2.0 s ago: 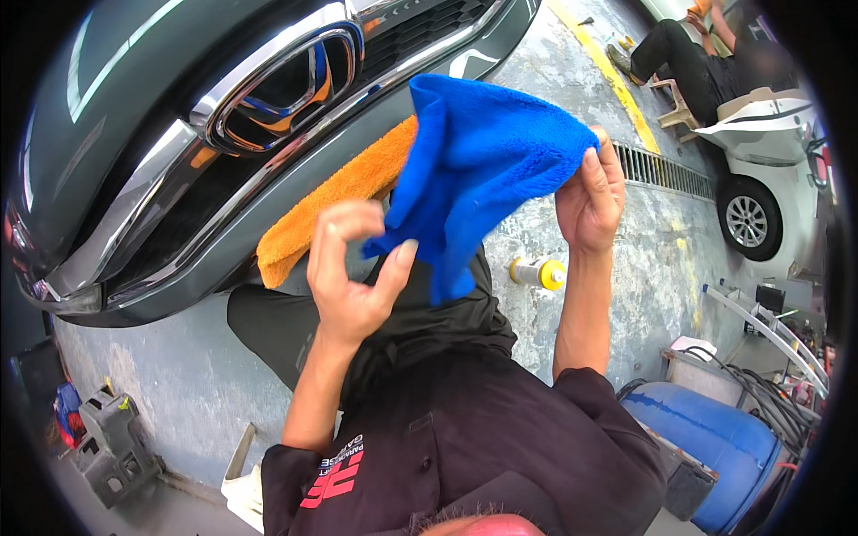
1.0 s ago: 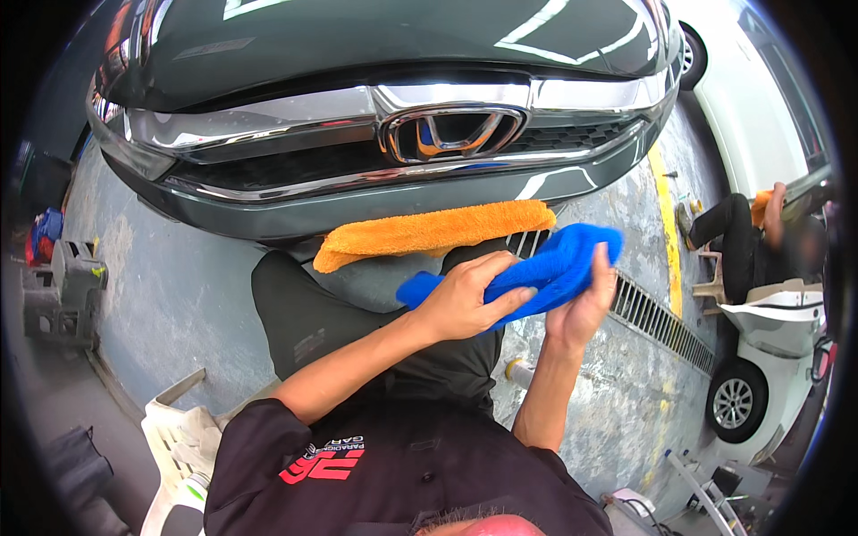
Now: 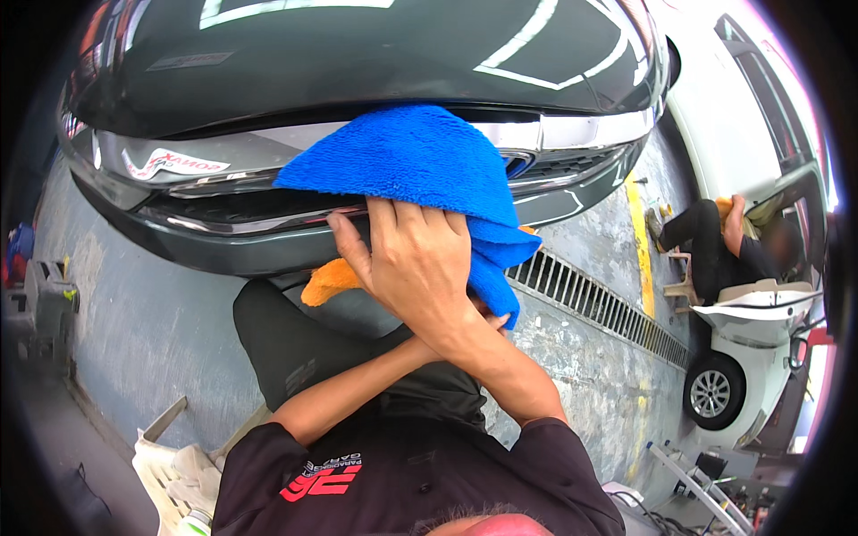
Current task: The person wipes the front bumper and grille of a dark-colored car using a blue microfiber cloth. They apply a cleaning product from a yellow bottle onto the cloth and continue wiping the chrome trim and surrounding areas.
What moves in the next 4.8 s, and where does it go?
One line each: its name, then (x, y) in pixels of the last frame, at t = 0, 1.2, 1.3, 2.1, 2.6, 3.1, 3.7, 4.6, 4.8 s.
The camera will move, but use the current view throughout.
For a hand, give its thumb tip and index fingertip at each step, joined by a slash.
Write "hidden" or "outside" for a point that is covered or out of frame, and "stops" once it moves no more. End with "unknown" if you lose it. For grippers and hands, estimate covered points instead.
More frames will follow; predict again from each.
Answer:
blue microfiber cloth: (416, 167) (547, 156) (545, 152) (502, 144) (511, 155) (428, 207) (491, 216) (472, 231) (492, 216)
left hand: (505, 322)/(513, 311) (526, 310)/(518, 315) (525, 306)/(517, 313) (516, 314)/(510, 313) (500, 315)/(499, 316) (474, 310)/(474, 301) (405, 275)/(400, 267) (393, 261)/(402, 246) (395, 264)/(393, 258)
right hand: (340, 216)/(377, 207) (539, 159)/(545, 144) (539, 161)/(543, 147) (466, 168)/(479, 161) (466, 182)/(494, 168) (387, 241)/(399, 207) (569, 169)/(571, 142) (563, 162)/(572, 142) (566, 158)/(569, 137)

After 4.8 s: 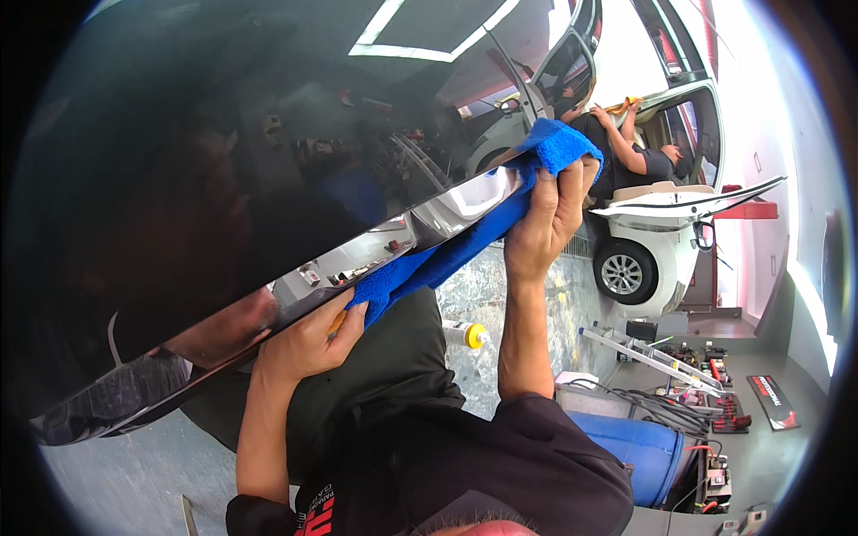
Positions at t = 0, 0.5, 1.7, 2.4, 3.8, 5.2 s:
blue microfiber cloth: (469, 239) (462, 241) (443, 242) (444, 255) (407, 179) (370, 189)
left hand: (361, 306)/(356, 300) (354, 301)/(346, 298) (359, 295)/(347, 289) (357, 295)/(349, 289) (354, 293)/(342, 287) (327, 278)/(311, 263)
right hand: (542, 166)/(539, 140) (532, 163)/(531, 139) (512, 167)/(514, 146) (538, 152)/(526, 143) (410, 236)/(415, 189) (341, 335)/(348, 234)

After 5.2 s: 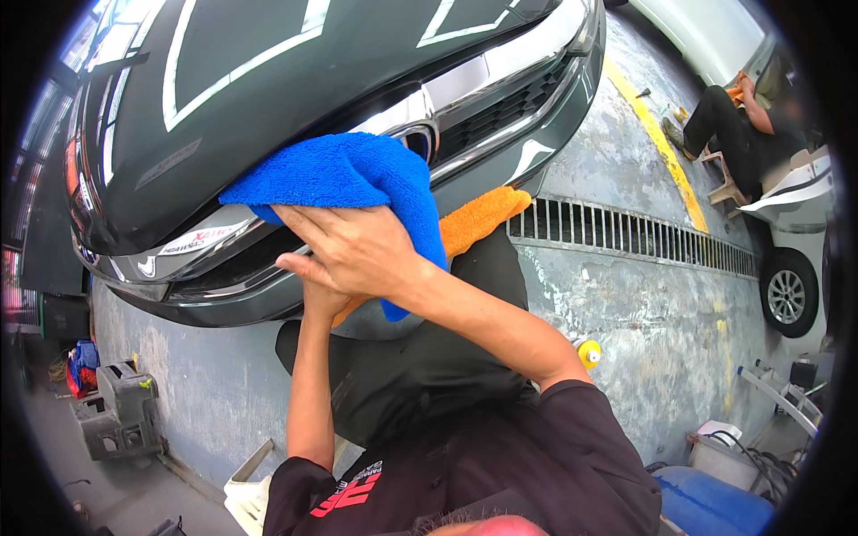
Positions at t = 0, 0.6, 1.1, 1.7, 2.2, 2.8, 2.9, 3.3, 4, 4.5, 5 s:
blue microfiber cloth: (355, 177) (488, 162) (527, 157) (552, 158) (530, 151) (516, 158) (510, 151) (517, 193) (482, 326) (516, 332) (490, 319)
left hand: (359, 252)/(351, 242) (434, 221)/(425, 225) (517, 183)/(502, 198) (544, 175)/(526, 190) (549, 188)/(530, 199) (563, 208)/(551, 211) (549, 229)/(538, 233) (450, 294)/(442, 289) (473, 322)/(462, 304) (515, 330)/(512, 327) (505, 315)/(504, 321)
right hand: (282, 258)/(280, 197) (496, 87)/(502, 55) (525, 48)/(544, 31) (522, 37)/(541, 18) (525, 54)/(544, 32) (509, 79)/(520, 46) (509, 98)/(510, 64) (573, 172)/(551, 140) (491, 316)/(476, 315) (551, 330)/(564, 323) (555, 365)/(562, 350)

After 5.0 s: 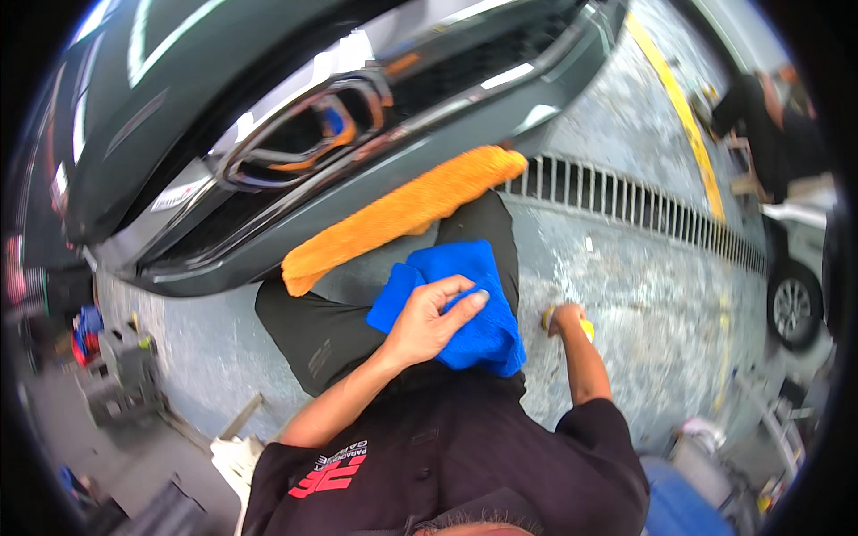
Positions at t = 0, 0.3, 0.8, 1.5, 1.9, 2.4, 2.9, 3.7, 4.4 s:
blue microfiber cloth: (463, 301) (444, 321) (392, 305) (338, 278) (332, 315) (327, 322) (316, 311) (326, 342) (248, 357)
left hand: (480, 299)/(480, 304) (454, 286)/(457, 298) (368, 270)/(378, 265) (337, 311)/(323, 265) (291, 297)/(309, 298) (255, 307)/(292, 317) (241, 323)/(279, 326) (274, 328)/(300, 340) (177, 388)/(191, 384)
right hand: (547, 335)/(557, 319) (526, 265)/(530, 263) (429, 328)/(417, 283) (343, 253)/(334, 230) (360, 303)/(350, 289) (358, 284)/(368, 280) (382, 288)/(387, 277) (360, 348)/(365, 330) (394, 314)/(393, 300)

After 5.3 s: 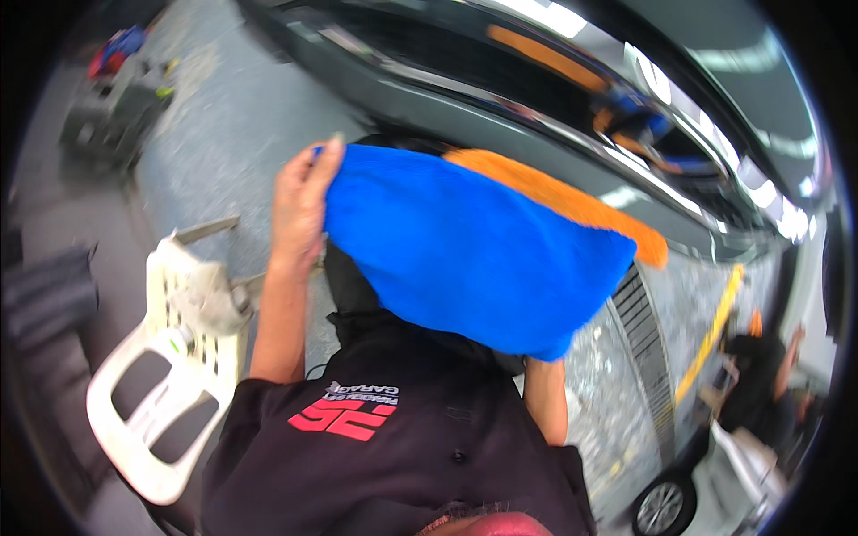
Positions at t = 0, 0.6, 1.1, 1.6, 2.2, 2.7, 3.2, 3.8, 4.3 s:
blue microfiber cloth: (476, 252) (494, 281) (628, 253) (653, 248) (724, 263) (737, 309) (733, 241) (738, 286) (619, 281)
left hand: (339, 139)/(352, 153) (390, 173)/(393, 187) (393, 179)/(391, 184) (379, 176)/(379, 178) (374, 171)/(372, 174) (373, 171)/(371, 176) (371, 170)/(367, 176) (383, 178)/(378, 184) (738, 267)/(751, 270)
right hand: (565, 268)/(555, 255) (546, 273)/(534, 254) (664, 268)/(662, 250) (698, 253)/(700, 242) (777, 265)/(772, 247) (754, 303)/(756, 298) (752, 247)/(750, 253) (756, 308)/(756, 299) (615, 255)/(615, 244)

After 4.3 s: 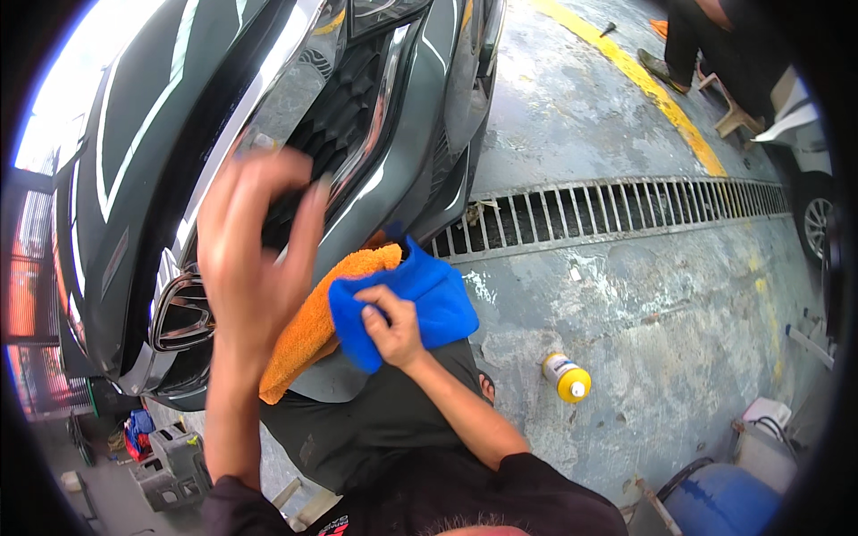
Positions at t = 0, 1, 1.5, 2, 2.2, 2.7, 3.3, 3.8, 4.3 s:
blue microfiber cloth: (416, 301) (430, 302) stops
left hand: (312, 196)/(298, 179) (394, 9)/outside (392, 12)/outside (385, 11)/outside (389, 10)/outside (390, 15)/outside stops
right hand: (369, 307)/(364, 299) (359, 319)/(353, 314) stops

